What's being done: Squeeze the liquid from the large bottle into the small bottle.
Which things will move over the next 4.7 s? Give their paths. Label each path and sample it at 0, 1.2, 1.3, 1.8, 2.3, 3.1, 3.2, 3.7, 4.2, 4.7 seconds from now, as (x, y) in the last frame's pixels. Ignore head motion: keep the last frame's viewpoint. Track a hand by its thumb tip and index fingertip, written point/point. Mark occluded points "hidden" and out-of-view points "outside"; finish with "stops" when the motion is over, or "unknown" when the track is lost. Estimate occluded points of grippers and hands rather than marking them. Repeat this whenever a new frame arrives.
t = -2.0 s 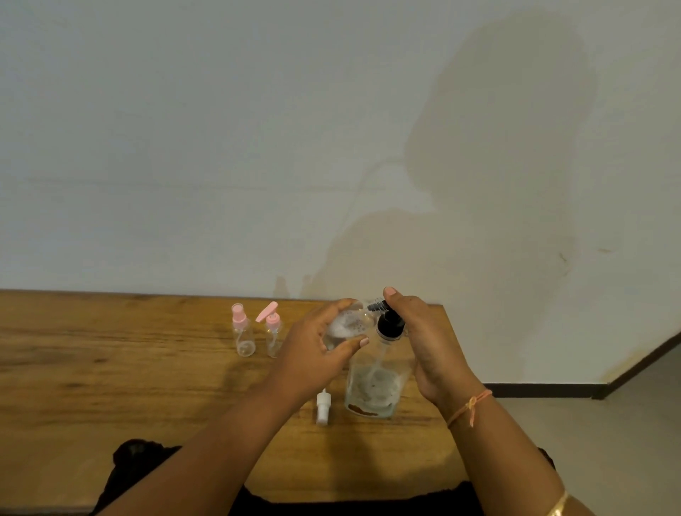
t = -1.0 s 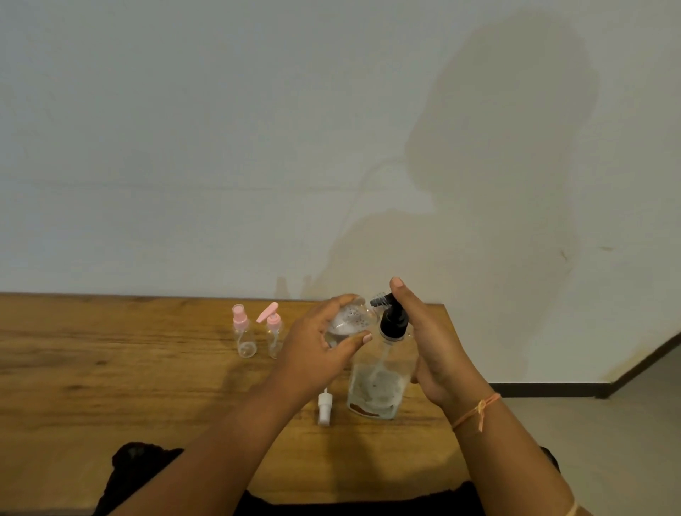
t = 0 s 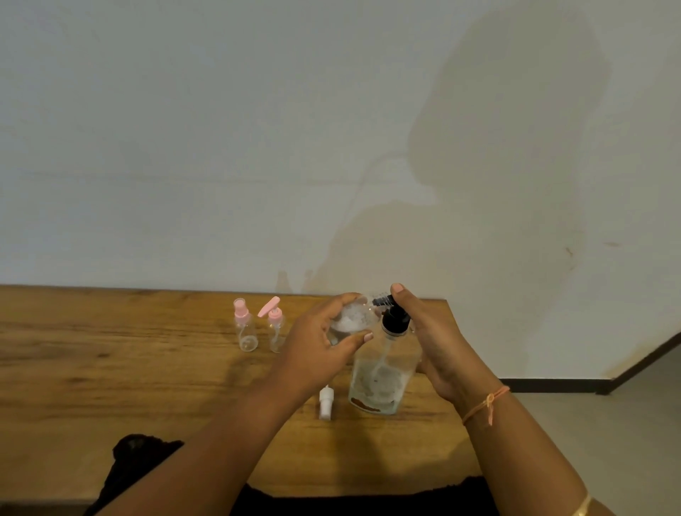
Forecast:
right hand: (390, 279)/(370, 296) (389, 282)/(371, 296) (390, 283)/(371, 297) (388, 282)/(368, 298) (394, 279)/(371, 300) (391, 285)/(370, 301) (392, 286)/(374, 302) (389, 285)/(367, 302) (391, 280)/(371, 297) (404, 272)/(368, 291)

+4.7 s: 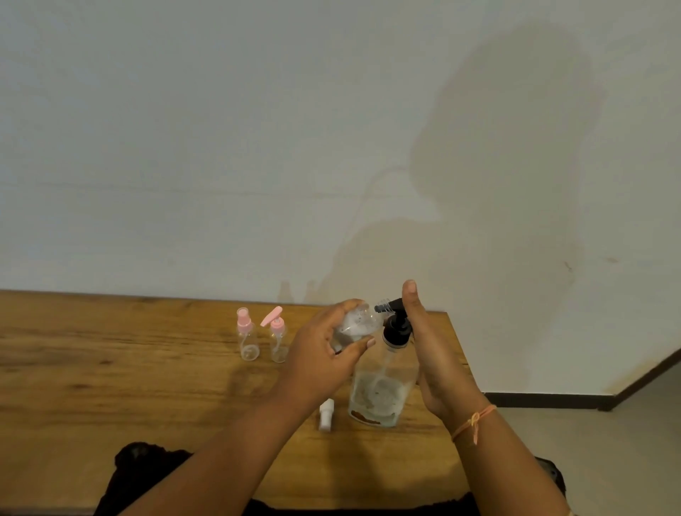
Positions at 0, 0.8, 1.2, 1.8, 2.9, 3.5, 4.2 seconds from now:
right hand: (406, 284)/(370, 303) (391, 300)/(372, 313) (398, 294)/(371, 309) (398, 295)/(370, 307) (394, 303)/(373, 317) (397, 293)/(374, 310) (396, 277)/(373, 302)

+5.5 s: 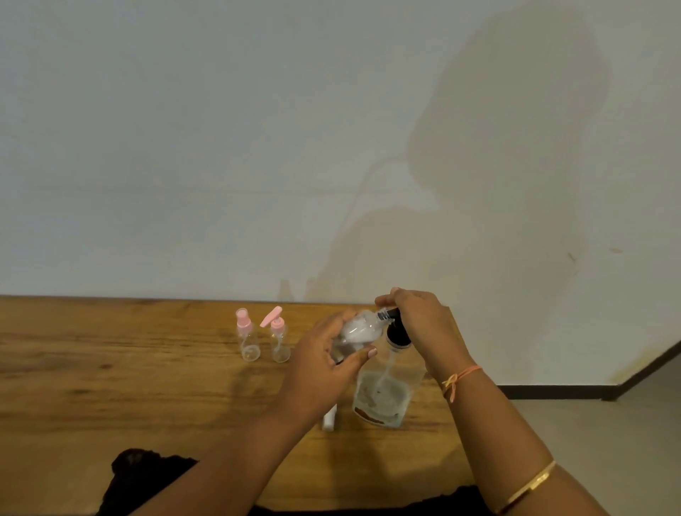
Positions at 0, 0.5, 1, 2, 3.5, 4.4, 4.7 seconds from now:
right hand: (398, 288)/(376, 301) (393, 293)/(375, 298) (392, 292)/(371, 295) (395, 288)/(374, 287) (398, 290)/(376, 290) (397, 286)/(374, 305) (405, 279)/(373, 300)

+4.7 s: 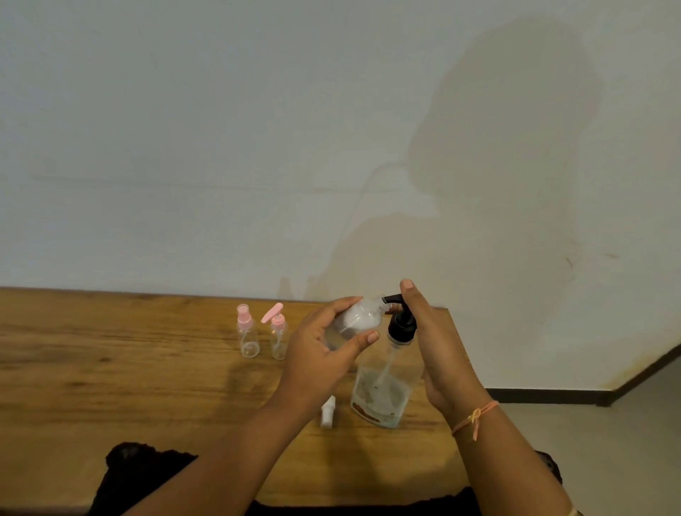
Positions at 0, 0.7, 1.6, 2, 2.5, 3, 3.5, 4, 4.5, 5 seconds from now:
left hand: (377, 335)/(365, 297) (378, 340)/(367, 307) (374, 337)/(359, 303) (374, 338)/(360, 306) (373, 338)/(360, 308) (372, 337)/(358, 307) stops
right hand: (407, 277)/(375, 298) (409, 283)/(377, 304) (401, 290)/(380, 310) (405, 283)/(377, 304) (403, 283)/(376, 306) (402, 288)/(381, 309) (399, 290)/(379, 310) stops

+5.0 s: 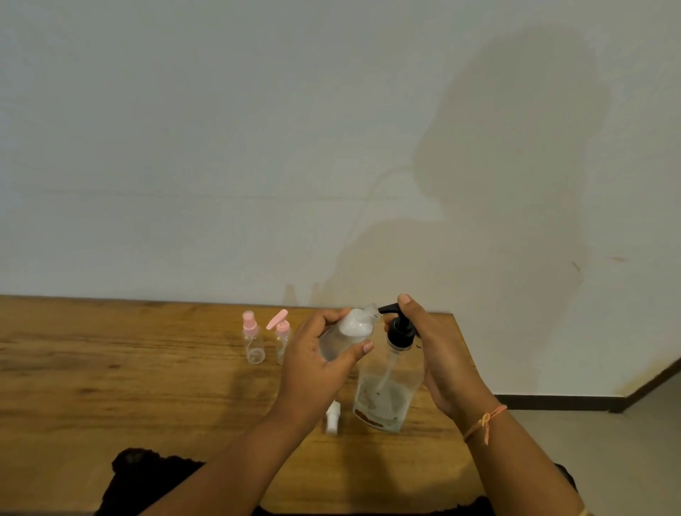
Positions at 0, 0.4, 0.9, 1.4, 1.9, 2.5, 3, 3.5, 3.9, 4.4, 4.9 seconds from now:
right hand: (399, 295)/(379, 313) (405, 294)/(379, 311) (403, 294)/(379, 314) (403, 296)/(379, 315) (400, 294)/(378, 314) (423, 251)/(394, 273) (389, 257)/(381, 290) (392, 262)/(385, 290) (395, 259)/(384, 286) (403, 259)/(388, 285) (402, 261)/(386, 286)

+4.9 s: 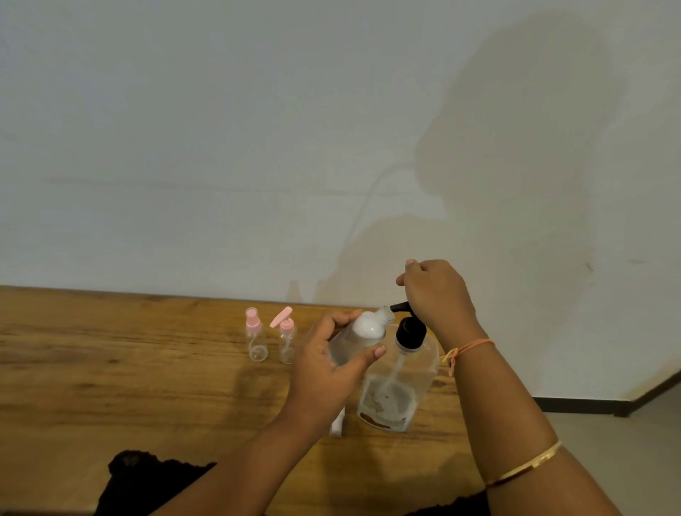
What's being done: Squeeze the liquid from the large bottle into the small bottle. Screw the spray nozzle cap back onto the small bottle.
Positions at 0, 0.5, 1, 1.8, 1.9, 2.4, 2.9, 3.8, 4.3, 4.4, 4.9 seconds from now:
small clear plastic bottle: (359, 336) (359, 336) (360, 335) (335, 337) (323, 341) (294, 369) (285, 362) (298, 334) (324, 345) (327, 347) (333, 343)
white spray nozzle cap with tube: (337, 421) (337, 421) (337, 421) (337, 421) (337, 421) (337, 421) (333, 401) (369, 361) (355, 321) (352, 326) (351, 315)
left hand: (386, 349)/(369, 317) (386, 350)/(368, 318) (385, 347)/(367, 315) (357, 344)/(340, 318) (348, 346)/(328, 323) (315, 368)/(291, 345) (304, 367)/(282, 340) (322, 337)/(296, 316) (346, 355)/(324, 330) (351, 357)/(329, 331) (360, 348)/(343, 322)
right hand: (413, 259)/(396, 285) (415, 262)/(397, 287) (418, 265)/(398, 287) (439, 253)/(417, 267) (431, 260)/(416, 267) (325, 392)/(325, 394) (325, 413)/(327, 400) (359, 346)/(347, 323) (342, 326)/(343, 301) (346, 325)/(340, 300) (343, 320)/(337, 286)

